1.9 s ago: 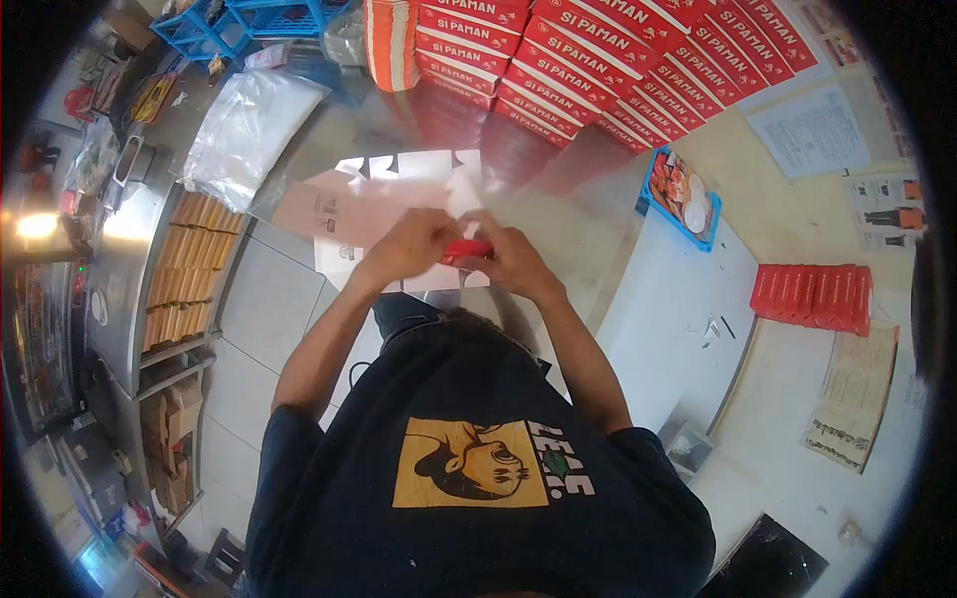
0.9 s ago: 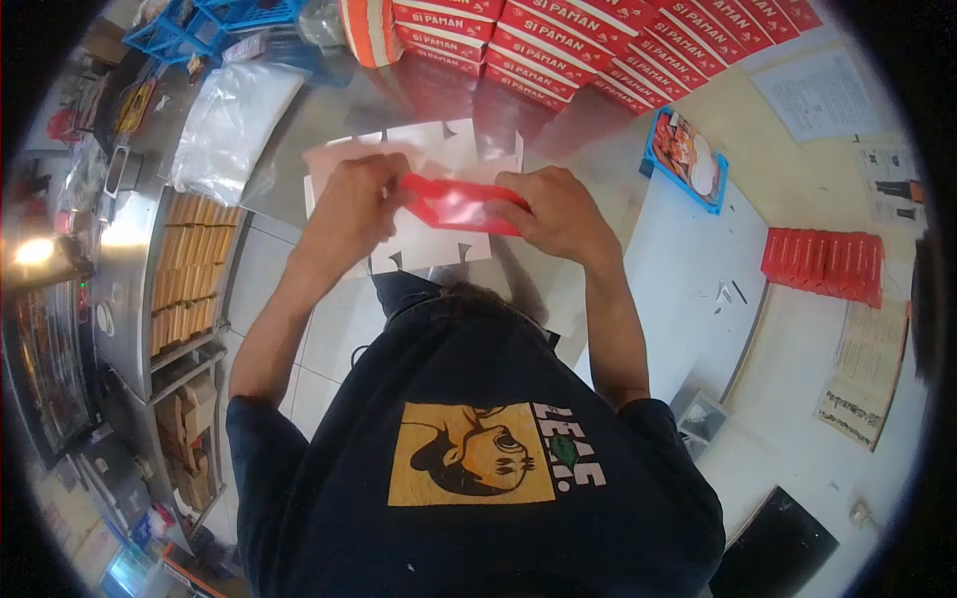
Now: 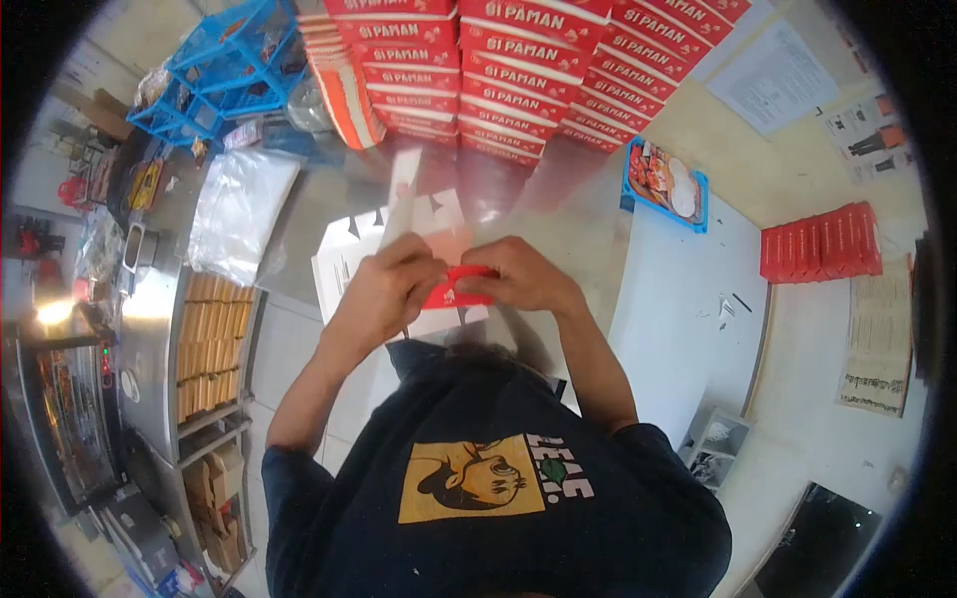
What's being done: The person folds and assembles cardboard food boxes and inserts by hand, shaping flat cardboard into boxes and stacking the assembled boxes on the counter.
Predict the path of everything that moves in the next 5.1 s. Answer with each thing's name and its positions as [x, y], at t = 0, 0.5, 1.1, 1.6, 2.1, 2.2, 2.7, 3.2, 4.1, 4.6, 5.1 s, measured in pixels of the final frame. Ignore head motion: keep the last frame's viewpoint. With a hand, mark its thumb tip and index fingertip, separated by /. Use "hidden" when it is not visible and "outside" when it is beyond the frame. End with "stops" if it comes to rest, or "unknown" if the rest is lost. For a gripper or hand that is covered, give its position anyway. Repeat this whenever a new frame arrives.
red and white cardboard food box: [441, 254] [445, 244] [431, 267] [424, 260] [438, 271] [448, 247] [438, 277] [425, 287] [459, 256] [460, 253] [445, 226]
left hand: [438, 279]/[441, 267] [444, 314]/[425, 297] [454, 233]/[461, 238] [456, 234]/[470, 245] [495, 292]/[492, 285] [485, 289]/[478, 285] [484, 291]/[485, 282] [421, 232]/[414, 225] [416, 245]/[407, 232] [426, 281]/[412, 252] [400, 234]/[382, 215]
right hand: [463, 288]/[468, 275] [498, 257]/[507, 245] [489, 268]/[486, 245] [473, 276]/[472, 245] [477, 248]/[493, 244] [499, 246]/[514, 251] [480, 288]/[485, 301] [440, 259]/[445, 245] [493, 250]/[499, 243] [483, 262]/[490, 242] [490, 245]/[497, 213]

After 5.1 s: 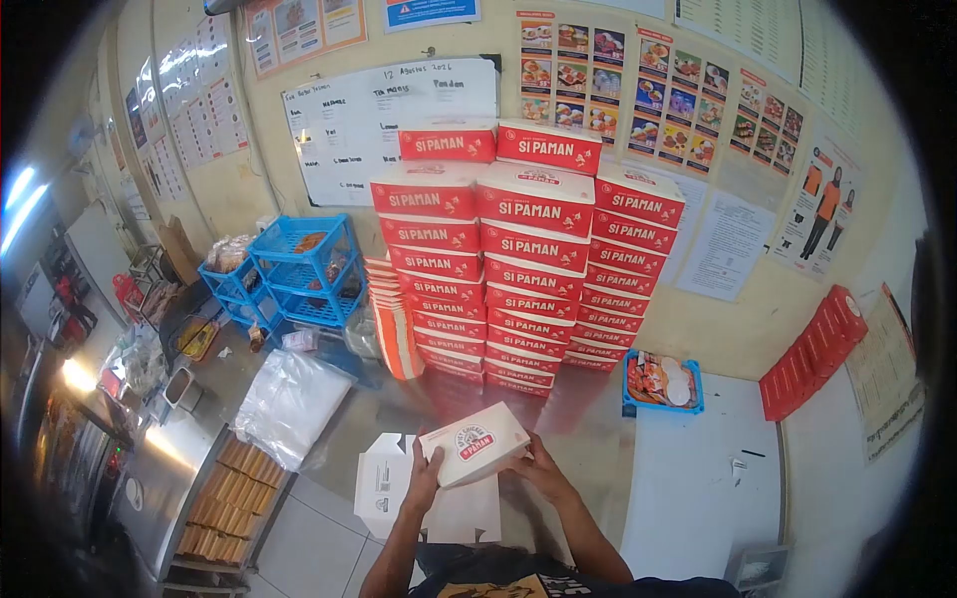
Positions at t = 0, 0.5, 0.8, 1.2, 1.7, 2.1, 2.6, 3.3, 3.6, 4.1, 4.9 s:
red and white cardboard food box: [476, 446] [482, 463] [492, 462] [526, 451] [682, 168] [652, 179] stops
red and white cardboard food box: [419, 493] [419, 493] [419, 493] [419, 493] [434, 478] [416, 488] [439, 471] [433, 478] [456, 475] [468, 473] [453, 487]
left hand: [441, 449]/[425, 434] [499, 489]/[486, 421] [515, 491]/[502, 427] [531, 493]/[501, 417] [467, 537]/[466, 504] [447, 486]/[441, 490] [468, 483]/[465, 495] [455, 512]/[451, 491] [430, 488]/[431, 484] [481, 505]/[482, 480] [472, 460]/[474, 461]
right hand: [512, 457]/[516, 434] [512, 461]/[512, 428] [510, 463]/[512, 435] [556, 418]/[565, 394] [730, 170]/[718, 188] [585, 350]/[584, 340] [485, 487]/[491, 489] [483, 503]/[488, 499] [497, 480]/[509, 481] [483, 489]/[485, 483] [520, 483]/[516, 474]

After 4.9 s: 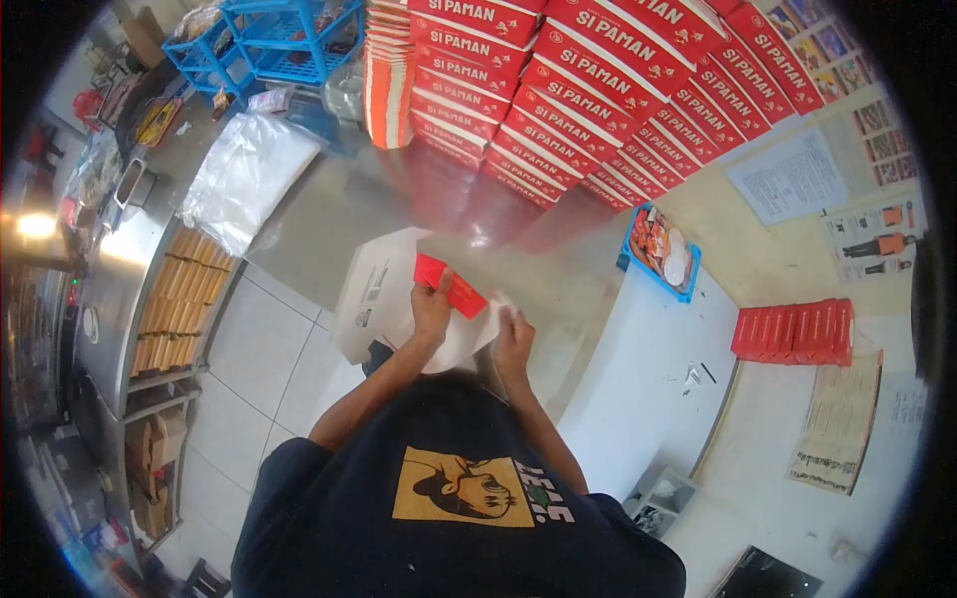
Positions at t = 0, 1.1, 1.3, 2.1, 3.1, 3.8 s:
red and white cardboard food box: [423, 303] [447, 289] [428, 311] [421, 329] [444, 284] [446, 269]
left hand: [449, 266]/[450, 267] [481, 312]/[473, 317] [478, 309]/[472, 318] [415, 281]/[405, 268] [405, 301]/[393, 269] [411, 300]/[371, 243]
right hand: [500, 309]/[496, 296] [493, 300]/[496, 309] [481, 314]/[477, 322] [426, 293]/[444, 279] [473, 300]/[483, 278] [490, 285]/[501, 258]

